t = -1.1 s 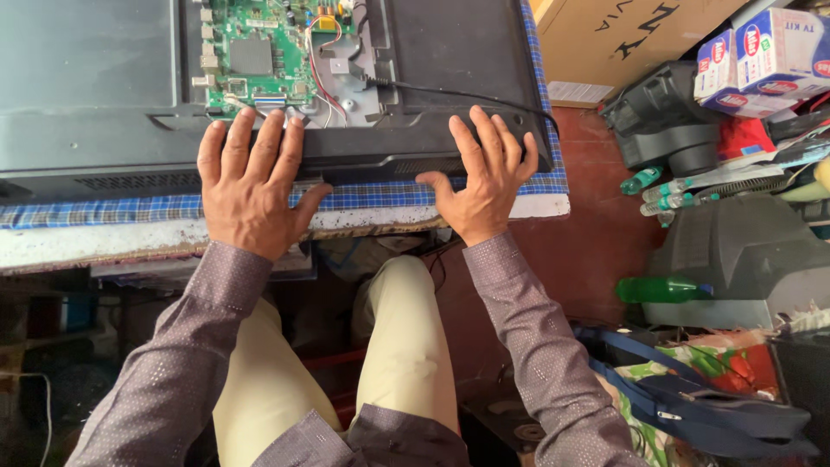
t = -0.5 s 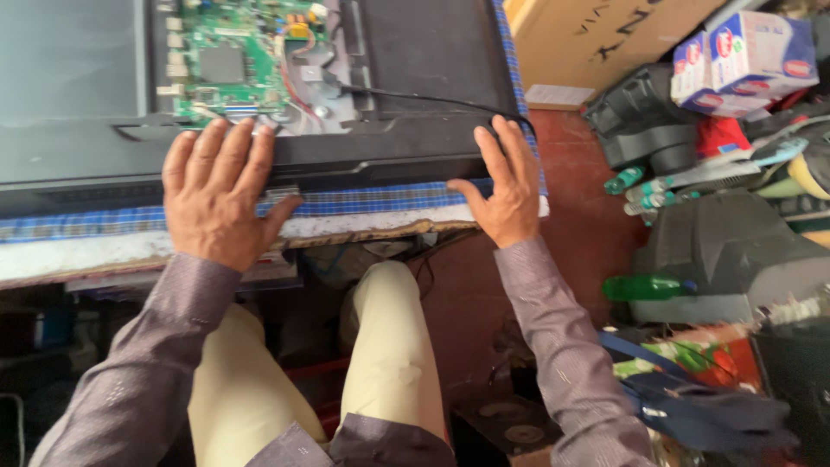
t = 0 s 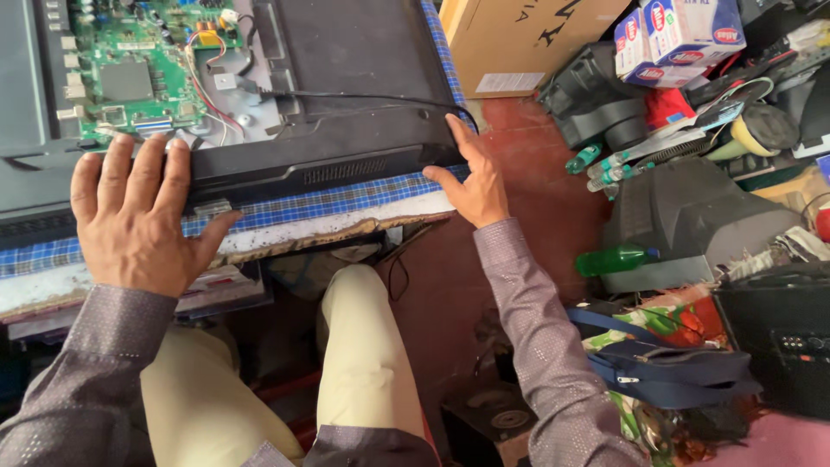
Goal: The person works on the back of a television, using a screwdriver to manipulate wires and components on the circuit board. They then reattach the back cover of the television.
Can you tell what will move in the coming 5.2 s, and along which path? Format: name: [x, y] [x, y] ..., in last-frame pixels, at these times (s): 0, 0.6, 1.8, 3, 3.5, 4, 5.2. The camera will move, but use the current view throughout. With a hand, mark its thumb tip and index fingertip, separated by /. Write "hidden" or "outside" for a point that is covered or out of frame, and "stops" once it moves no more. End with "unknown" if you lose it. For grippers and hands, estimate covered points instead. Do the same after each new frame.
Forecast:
left hand: [233, 212]/[178, 143] [339, 184]/[304, 133] [123, 251]/[92, 215] unknown
right hand: [426, 171]/[451, 114] [418, 168]/[452, 115] [352, 173]/[380, 116] [126, 113]/[125, 122] [164, 217]/[180, 212] [239, 40]/[248, 40] [215, 68]/[252, 32]

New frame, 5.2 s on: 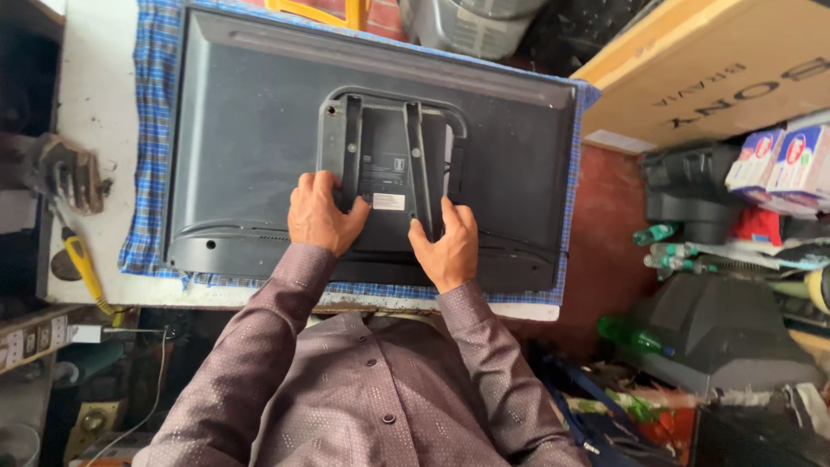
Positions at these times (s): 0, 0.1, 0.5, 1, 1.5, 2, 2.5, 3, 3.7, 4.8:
small black TV back cover with mounting brackets: [386, 174] [385, 174] [387, 173] [394, 172] [388, 164] [373, 163] [370, 163] [357, 156] [372, 167] [369, 169]
left hand: [362, 200]/[336, 184] [360, 199]/[335, 185] [357, 200]/[332, 186] [367, 202]/[328, 172] [372, 212]/[333, 186] [371, 213]/[351, 182] [371, 223]/[362, 180] [347, 213]/[337, 172] [327, 223]/[317, 178] [329, 205]/[295, 178]
right hand: [415, 222]/[444, 198] [413, 222]/[443, 199] [413, 226]/[445, 202] [414, 225]/[451, 200] [436, 215]/[453, 192] [440, 214]/[457, 193] [459, 212]/[471, 195] [437, 208]/[454, 190] [415, 210]/[434, 190] [417, 244]/[439, 205]

